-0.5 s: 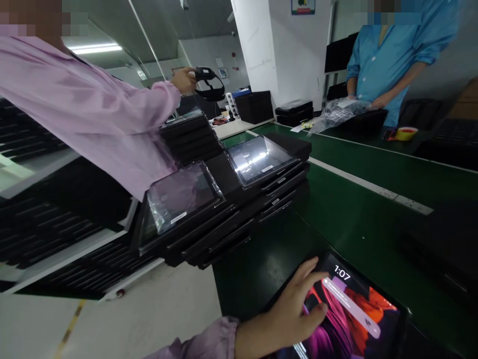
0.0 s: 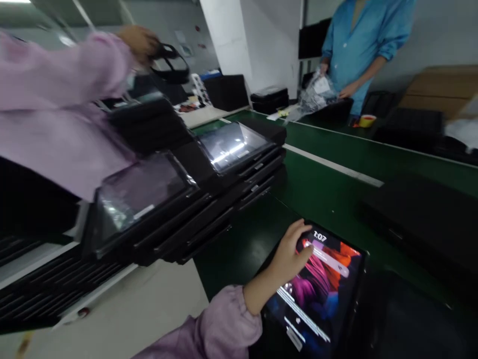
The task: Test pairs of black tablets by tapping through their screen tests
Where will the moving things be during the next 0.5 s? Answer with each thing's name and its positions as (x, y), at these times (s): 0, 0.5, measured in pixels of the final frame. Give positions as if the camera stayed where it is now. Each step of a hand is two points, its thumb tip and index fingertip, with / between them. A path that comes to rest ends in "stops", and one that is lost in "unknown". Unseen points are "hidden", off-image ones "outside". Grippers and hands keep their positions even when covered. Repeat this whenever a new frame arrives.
left hand: (311, 247)/(313, 228) (298, 271)/(305, 240)

